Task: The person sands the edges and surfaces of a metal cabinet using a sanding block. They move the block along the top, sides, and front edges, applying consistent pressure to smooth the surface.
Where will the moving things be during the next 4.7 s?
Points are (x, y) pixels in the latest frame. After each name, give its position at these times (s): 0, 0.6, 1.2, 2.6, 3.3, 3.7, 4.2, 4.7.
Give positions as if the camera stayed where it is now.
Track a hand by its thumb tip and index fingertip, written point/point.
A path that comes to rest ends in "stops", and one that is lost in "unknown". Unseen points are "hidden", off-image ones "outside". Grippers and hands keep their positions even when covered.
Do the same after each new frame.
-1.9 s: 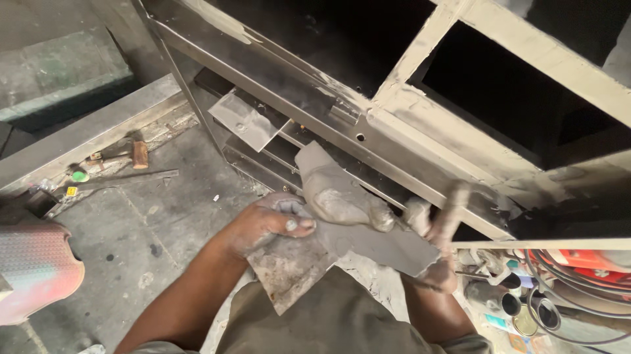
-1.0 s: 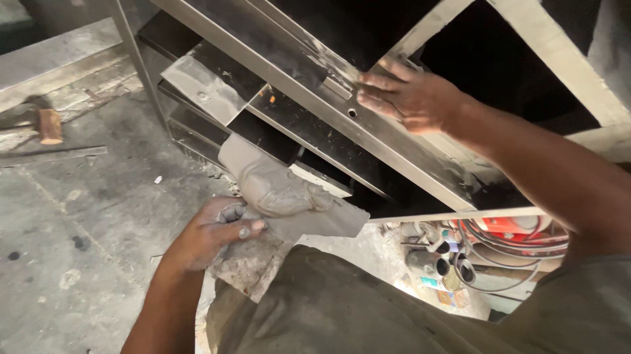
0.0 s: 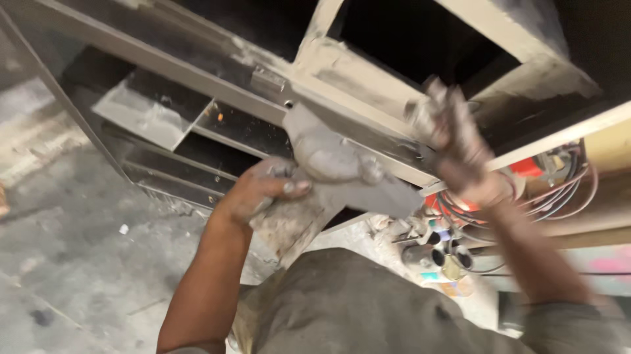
wide metal putty scraper: (325, 185) (319, 215) (351, 198) (398, 153) (399, 140) (478, 173) (321, 125) (268, 153)
left hand: (301, 184)/(307, 177) (296, 209)/(305, 204) (334, 202)/(338, 203) (223, 45)/(302, 69) (218, 118)/(271, 139) (187, 108)/(246, 124) (116, 29)/(189, 9) (214, 63)/(271, 9)
right hand: (431, 183)/(451, 87) (388, 252)/(364, 205) (372, 259)/(358, 234) (371, 172)/(400, 154) (363, 167)/(389, 146) (476, 196)/(470, 167) (305, 158)/(289, 136) (264, 192)/(251, 173)

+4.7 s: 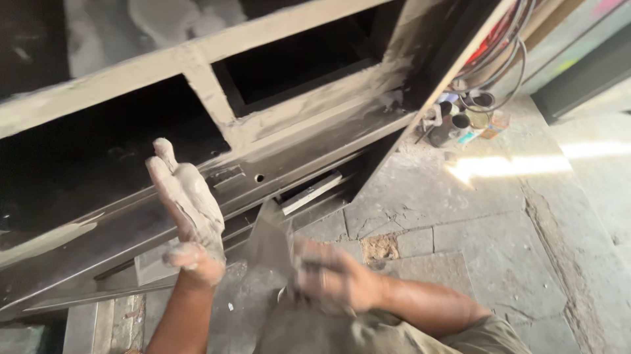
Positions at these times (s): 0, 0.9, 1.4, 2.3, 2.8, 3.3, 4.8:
wide metal putty scraper: (274, 251) (402, 65) (369, 84) (381, 40) (426, 170) (387, 194) (235, 178)
left hand: (185, 262)/(169, 157) (319, 230)/(262, 186) (350, 287)/(292, 247) (352, 257)/(297, 209) (372, 216)/(379, 173) (359, 194)/(366, 193) (228, 222)/(224, 207)
right hand: (299, 284)/(278, 275) (485, 48)/(442, 64) (417, 64)/(403, 67) (443, 40)/(422, 34) (445, 195)/(415, 171) (400, 218)/(376, 202) (361, 138)/(393, 114)

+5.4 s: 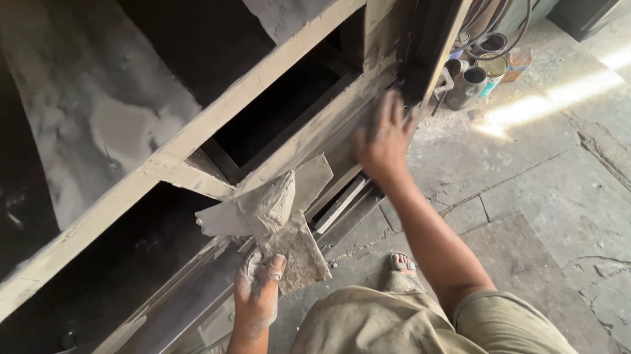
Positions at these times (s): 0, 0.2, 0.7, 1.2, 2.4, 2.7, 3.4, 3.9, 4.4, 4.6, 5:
wide metal putty scraper: (276, 218) (283, 217) (285, 220) (294, 223) (374, 194) (393, 202) (407, 44) (346, 95) (388, 60) (391, 12) (382, 83)
left hand: (280, 261)/(277, 236) (283, 262)/(283, 241) (285, 264)/(285, 242) (287, 266)/(282, 245) (328, 166)/(395, 144) (279, 155)/(341, 94) (222, 236)/(292, 197) (222, 246)/(289, 214) (212, 241)/(280, 209) (206, 246)/(273, 213) (200, 259)/(268, 221)
right hand: (359, 136)/(388, 100) (356, 135)/(387, 97) (366, 132)/(400, 93) (356, 169)/(371, 110) (410, 213)/(390, 195) (402, 232)/(393, 201) (412, 65)/(405, 44) (326, 80)/(360, 54) (394, 103)/(404, 47) (393, 76)/(405, 9) (382, 123)/(389, 75)

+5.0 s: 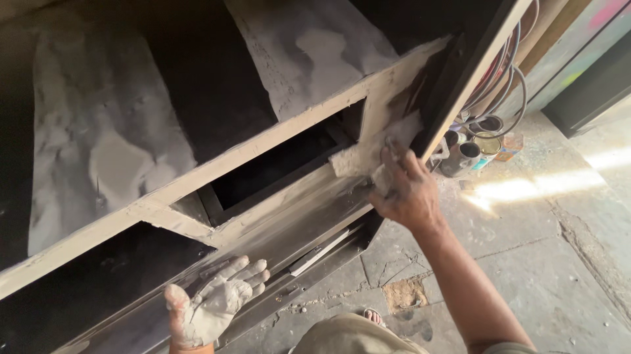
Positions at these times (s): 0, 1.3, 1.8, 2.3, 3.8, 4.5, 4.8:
wide metal putty scraper: (380, 152) (382, 261) (371, 197) (374, 198) (319, 245) (325, 266) (347, 239)
left hand: (165, 291)/(244, 261) (174, 283)/(251, 271) (145, 283)/(232, 254) (147, 282)/(233, 256) (172, 281)/(258, 276) (174, 274)/(261, 271) (177, 278)/(262, 274)
right hand: (374, 188)/(387, 147) (380, 288)/(387, 259) (366, 227)/(375, 201) (368, 226)/(376, 200) (307, 256)/(306, 236) (320, 279)/(317, 256) (339, 265)/(339, 244)

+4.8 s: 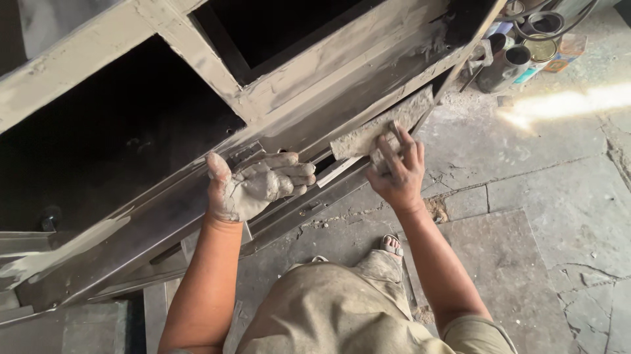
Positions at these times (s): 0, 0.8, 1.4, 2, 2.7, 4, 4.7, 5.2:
wide metal putty scraper: (385, 131) (336, 161) (463, 126) (471, 269) (322, 224) (480, 173) (494, 134) (453, 68)
left hand: (206, 157)/(294, 159) (196, 162)/(287, 162) (217, 170)/(298, 151) (376, 137)/(423, 117) (76, 297)/(132, 206) (377, 136)/(401, 97) (308, 221)/(332, 194) (377, 197)/(387, 170)
right hand: (373, 162)/(376, 135) (356, 183)/(333, 174) (460, 149)/(459, 129) (491, 262)/(463, 231) (346, 252)/(322, 223) (494, 190)/(468, 176) (510, 166)/(486, 145) (466, 87)/(446, 80)

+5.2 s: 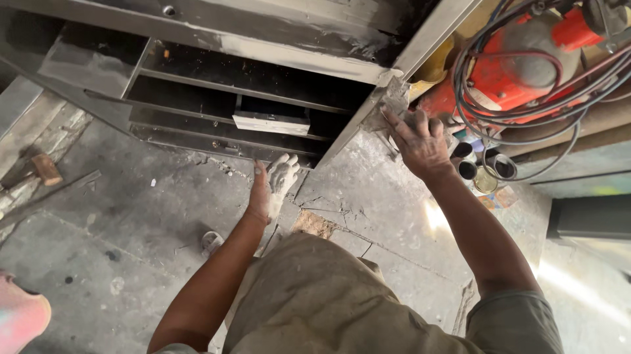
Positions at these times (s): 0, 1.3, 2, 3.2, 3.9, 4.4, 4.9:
wide metal putty scraper: (392, 108) (423, 81) (495, 49) (356, 158) (396, 115) (173, 209) (247, 90)
left hand: (254, 152)/(290, 148) (252, 157)/(288, 153) (266, 156)/(302, 160) (212, 143)/(256, 147) (188, 142)/(244, 136) (146, 88)/(211, 95) (102, 94)/(166, 121)
right hand: (390, 131)/(381, 113) (429, 103)/(406, 84) (466, 103)/(464, 64) (354, 179)/(361, 149) (397, 159)/(385, 126) (179, 228)/(177, 203) (228, 126)/(230, 98)

